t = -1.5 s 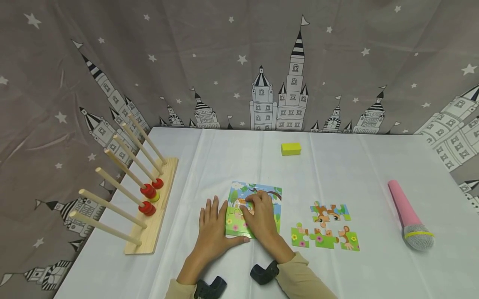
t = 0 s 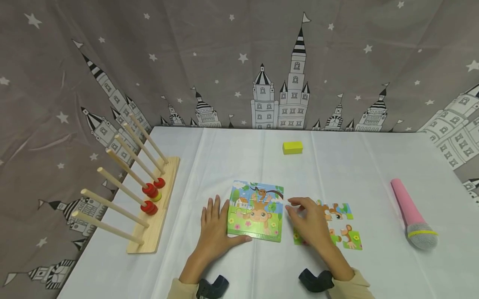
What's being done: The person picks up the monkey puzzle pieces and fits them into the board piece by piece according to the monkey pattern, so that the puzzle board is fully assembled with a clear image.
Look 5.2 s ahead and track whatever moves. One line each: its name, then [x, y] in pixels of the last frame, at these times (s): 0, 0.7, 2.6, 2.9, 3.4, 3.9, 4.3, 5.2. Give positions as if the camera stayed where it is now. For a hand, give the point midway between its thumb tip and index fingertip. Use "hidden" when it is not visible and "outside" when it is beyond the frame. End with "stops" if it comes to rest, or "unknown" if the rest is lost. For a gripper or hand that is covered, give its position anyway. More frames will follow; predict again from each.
puzzle piece with monkey head: [326, 212] [326, 212] [323, 212] [323, 212] [324, 212] [325, 211] [320, 211] [271, 204]
right hand: [279, 203] [317, 199] [309, 210] [307, 211] [307, 211] [308, 210] [303, 210] [253, 203]

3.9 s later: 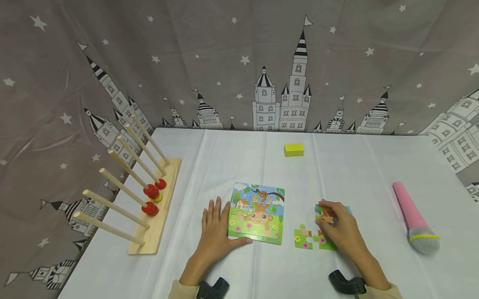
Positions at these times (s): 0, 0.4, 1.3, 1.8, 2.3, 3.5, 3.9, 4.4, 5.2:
puzzle piece with monkey head: [326, 213] [321, 213] [272, 205] [261, 205] [259, 205] stops
right hand: [309, 212] [304, 212] [254, 204] [243, 204] [244, 202] [245, 204] [245, 204] [245, 205] [250, 205]

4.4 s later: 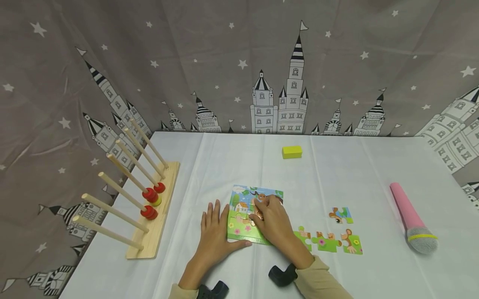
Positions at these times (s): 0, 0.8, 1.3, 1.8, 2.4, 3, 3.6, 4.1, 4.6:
right hand: [244, 207] [248, 207] [243, 222] [243, 222] [272, 214] [328, 206] [339, 212] [332, 216] [332, 215]

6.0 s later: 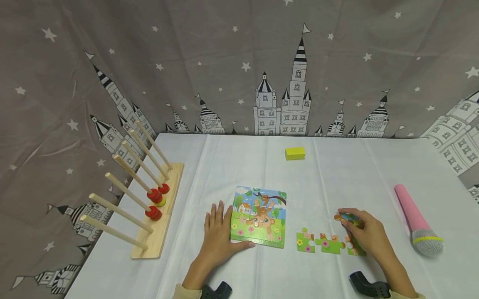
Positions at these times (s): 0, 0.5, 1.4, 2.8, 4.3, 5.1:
puzzle piece with monkey eye and tree: [349, 218] [349, 220] [331, 217] [274, 214] stops
right hand: [331, 214] [329, 216] [314, 215] [257, 213] [261, 219] [261, 229]

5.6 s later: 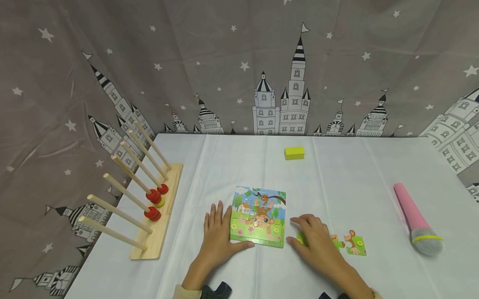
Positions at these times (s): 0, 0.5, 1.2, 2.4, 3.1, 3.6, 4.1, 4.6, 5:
green corner puzzle piece with two flowers: [301, 239] [304, 239] [305, 240] [304, 238] [304, 237] [303, 237] [293, 232] [264, 220] [249, 215]
right hand: [280, 228] [294, 234] [291, 236] [290, 234] [288, 240] [287, 240] [277, 230] [250, 217] [235, 210]

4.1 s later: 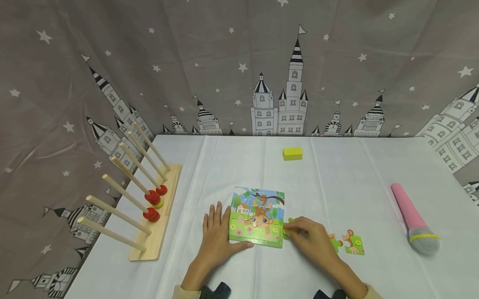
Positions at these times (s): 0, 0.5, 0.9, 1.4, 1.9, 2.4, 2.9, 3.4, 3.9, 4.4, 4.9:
green corner puzzle piece with two flowers: [291, 232] [263, 220] [247, 216] [238, 220] [238, 222] [238, 223] [236, 227] stops
right hand: [276, 230] [249, 217] [234, 210] [224, 215] [225, 219] [226, 219] [227, 220] [228, 221] [229, 220] [258, 215] [313, 218]

